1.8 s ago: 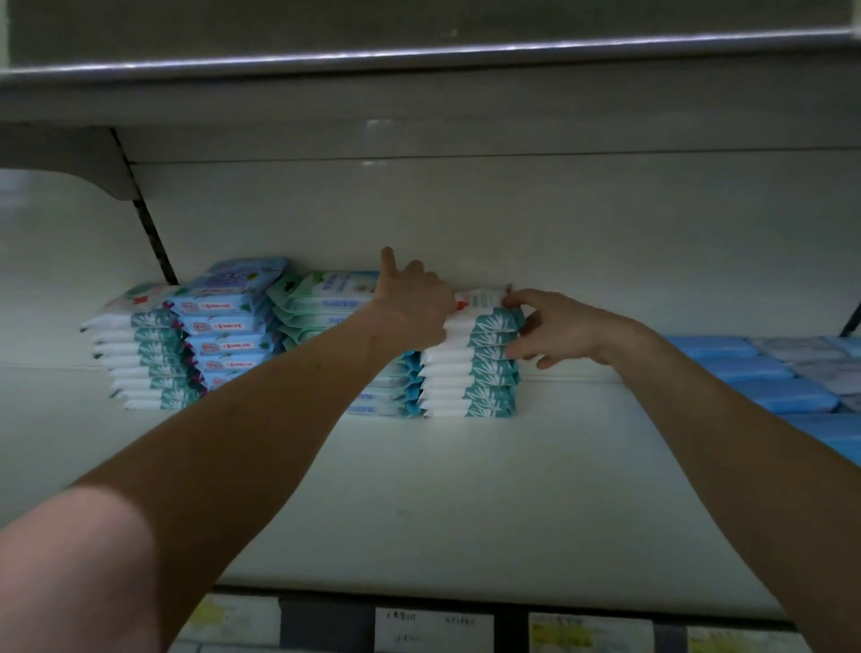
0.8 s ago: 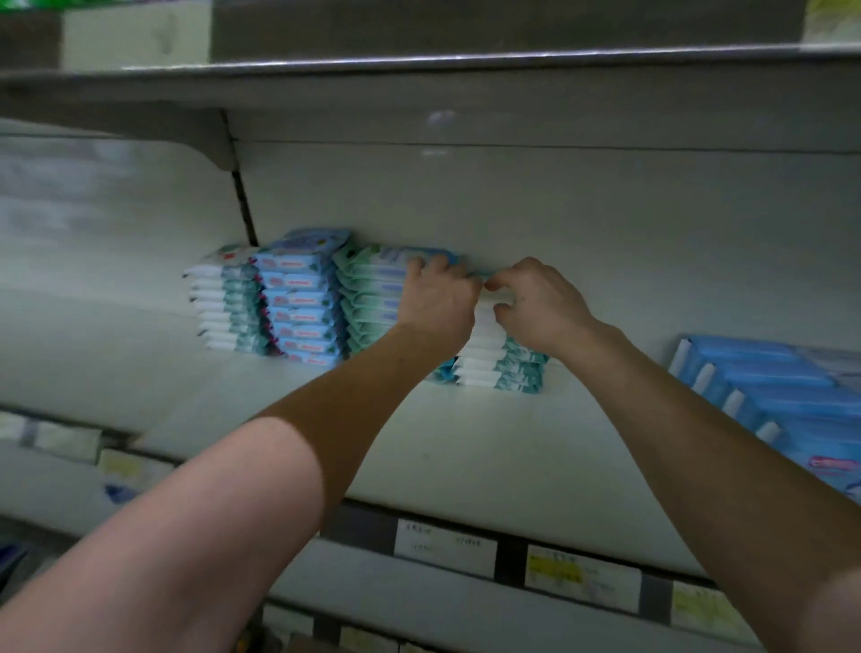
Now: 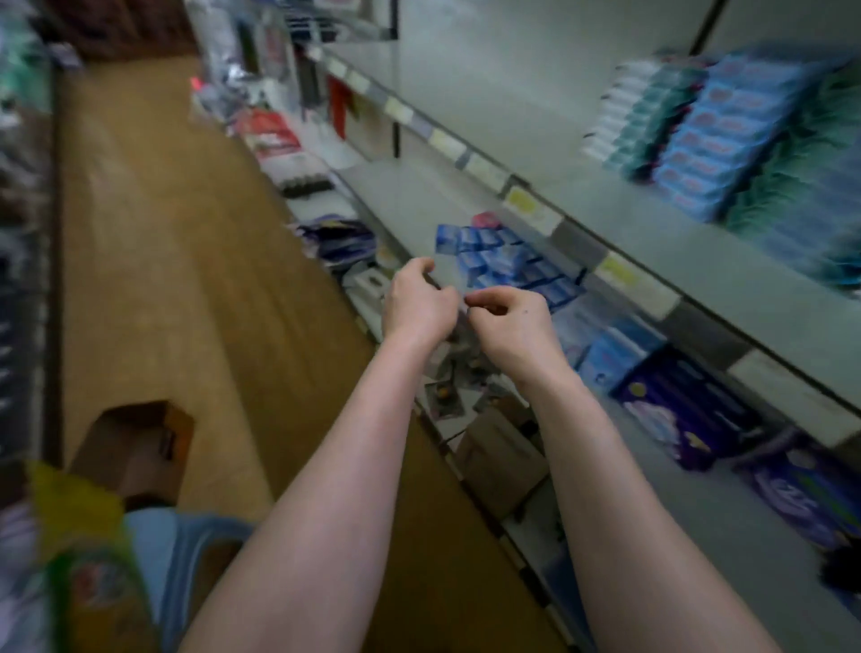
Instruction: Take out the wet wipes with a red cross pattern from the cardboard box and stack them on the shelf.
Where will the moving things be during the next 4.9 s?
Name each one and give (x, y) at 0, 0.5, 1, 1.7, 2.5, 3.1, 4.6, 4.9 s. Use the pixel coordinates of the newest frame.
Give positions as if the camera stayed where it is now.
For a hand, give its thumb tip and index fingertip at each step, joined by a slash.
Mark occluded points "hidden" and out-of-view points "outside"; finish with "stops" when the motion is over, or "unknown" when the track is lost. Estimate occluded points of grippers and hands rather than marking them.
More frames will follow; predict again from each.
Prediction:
white and teal red-cross wipes pack: hidden hidden outside outside outside outside (792, 333) outside
white and teal red-cross wipes pack: hidden hidden outside outside outside outside (639, 320) (806, 333)
left hand: (446, 284)/(434, 258) (49, 438)/(38, 415) outside outside outside outside (708, 319)/(671, 311) outside/(817, 334)
right hand: (473, 304)/(464, 291) (59, 443)/(54, 432) outside outside outside/(96, 645) outside (839, 357)/(830, 349) outside

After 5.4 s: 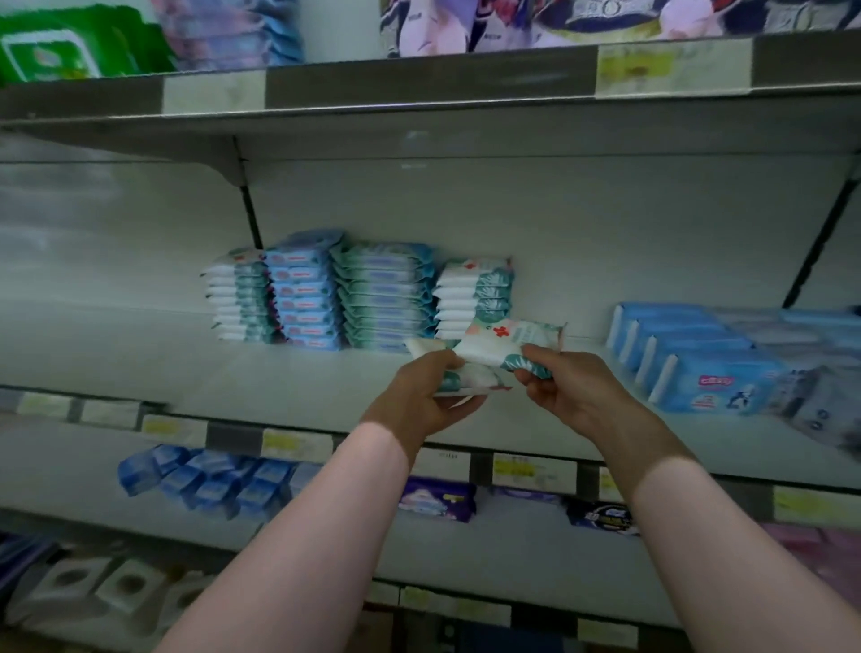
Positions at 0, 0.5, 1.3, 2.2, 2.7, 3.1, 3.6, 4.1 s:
white and teal red-cross wipes pack: (509, 343) (554, 349) (537, 349) stops
white and teal red-cross wipes pack: (460, 370) (484, 354) (478, 351) (518, 278) (480, 251) (482, 259) stops
left hand: (467, 370)/(465, 364) (490, 352)/(489, 349) (478, 344)/(482, 345) (499, 282)/(497, 283) (434, 244)/(432, 250) (459, 245)/(456, 236) (454, 272)/(472, 239) (448, 276)/(464, 243)
right hand: (519, 348)/(522, 355) (572, 360)/(566, 356) (560, 346)/(572, 356) (544, 281)/(540, 274) (510, 255)/(507, 243) (510, 258)/(513, 251) (497, 278)/(498, 253) (498, 260)/(490, 255)

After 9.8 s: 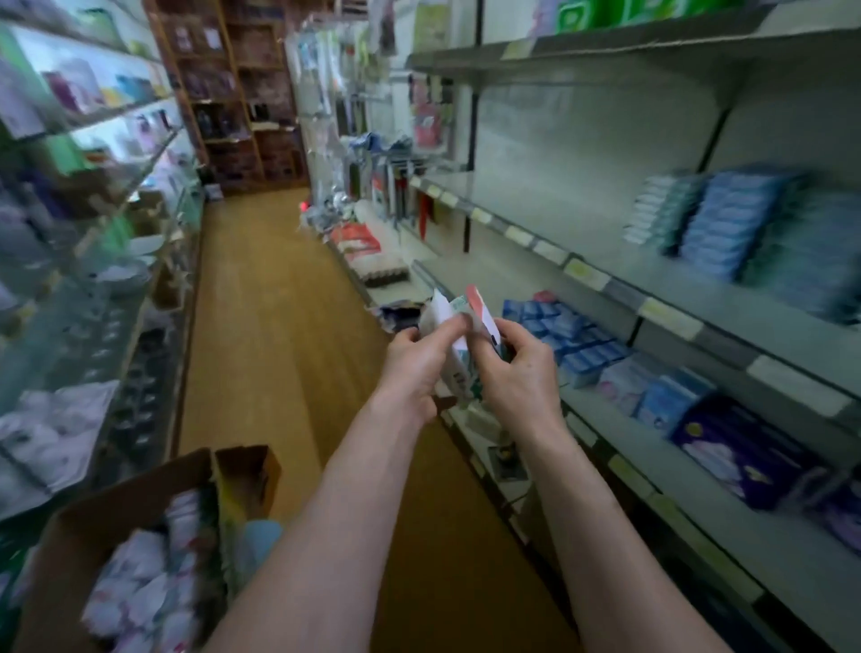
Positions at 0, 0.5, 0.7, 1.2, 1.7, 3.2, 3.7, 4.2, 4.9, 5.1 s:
white and teal red-cross wipes pack: (480, 320) (728, 308) (804, 302) outside outside hidden hidden hidden outside outside
white and teal red-cross wipes pack: (448, 339) (681, 316) (751, 340) (828, 329) outside outside outside outside outside outside
left hand: (476, 319)/(453, 331) (760, 302)/(780, 317) (801, 295)/(793, 306) outside outside outside outside outside outside outside
right hand: (471, 319)/(467, 319) (745, 299)/(715, 320) outside outside outside outside outside outside outside outside

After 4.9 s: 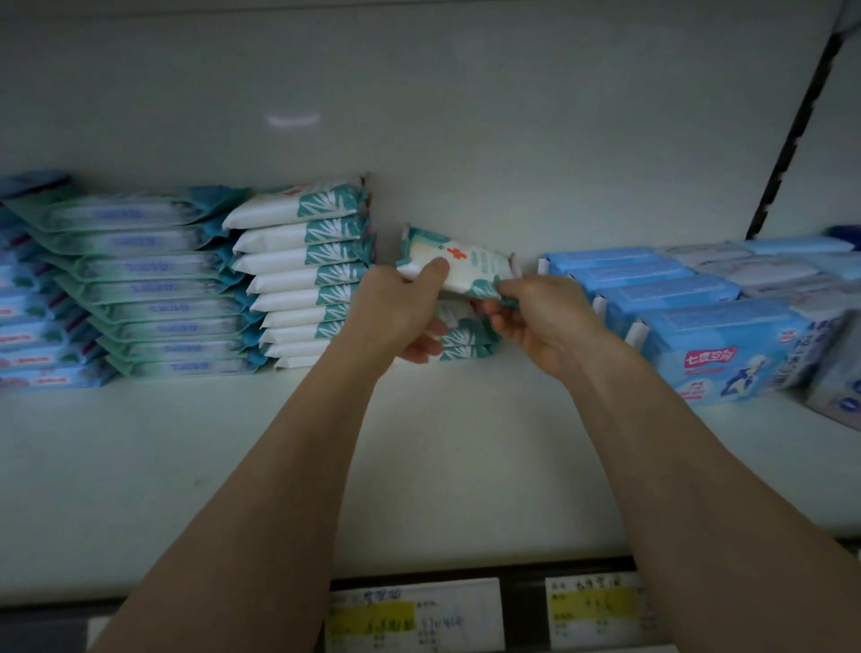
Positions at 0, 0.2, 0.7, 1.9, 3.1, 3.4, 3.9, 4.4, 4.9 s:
white and teal red-cross wipes pack: (457, 265) (458, 268) (446, 304) (442, 303) (448, 303) (432, 305) (432, 305) hidden hidden
left hand: (441, 263)/(440, 304) (402, 282)/(402, 310) (401, 342)/(411, 293) (386, 336)/(398, 295) (412, 304)/(415, 293) (319, 326)/(321, 316) outside unknown
right hand: (493, 291)/(488, 286) (496, 297)/(489, 286) (476, 300)/(477, 296) (476, 328)/(473, 310) (445, 353)/(437, 319) (386, 334)/(377, 308) outside unknown

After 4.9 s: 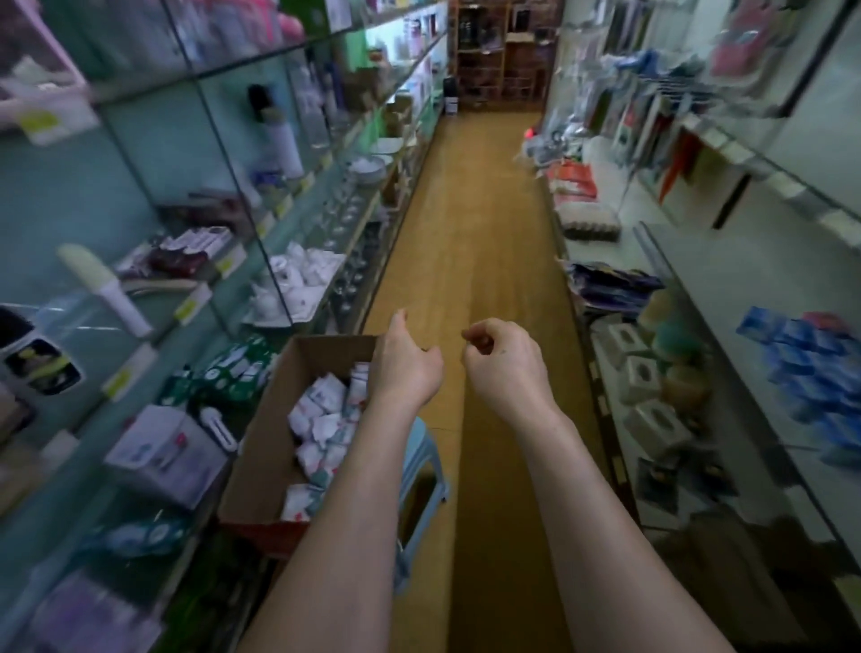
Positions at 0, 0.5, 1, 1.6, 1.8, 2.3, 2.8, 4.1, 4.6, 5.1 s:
white and teal red-cross wipes pack: hidden (328, 498) (328, 498) (336, 501) (336, 502) (319, 484) (316, 405) outside outside outside
white and teal red-cross wipes pack: hidden hidden (287, 489) (297, 489) (300, 492) (293, 482) (295, 419) outside outside outside
left hand: (432, 342)/(400, 305) (294, 358)/(280, 345) (302, 429)/(286, 436) (318, 489)/(299, 514) (323, 483)/(306, 517) (315, 480)/(311, 496) (314, 405)/(312, 416) outside outside outside
right hand: (471, 341)/(463, 328) (327, 353)/(325, 350) (319, 427)/(321, 425) (329, 500)/(368, 489) (331, 503)/(365, 489) (320, 480)/(329, 491) (321, 405)/(320, 412) outside outside unknown

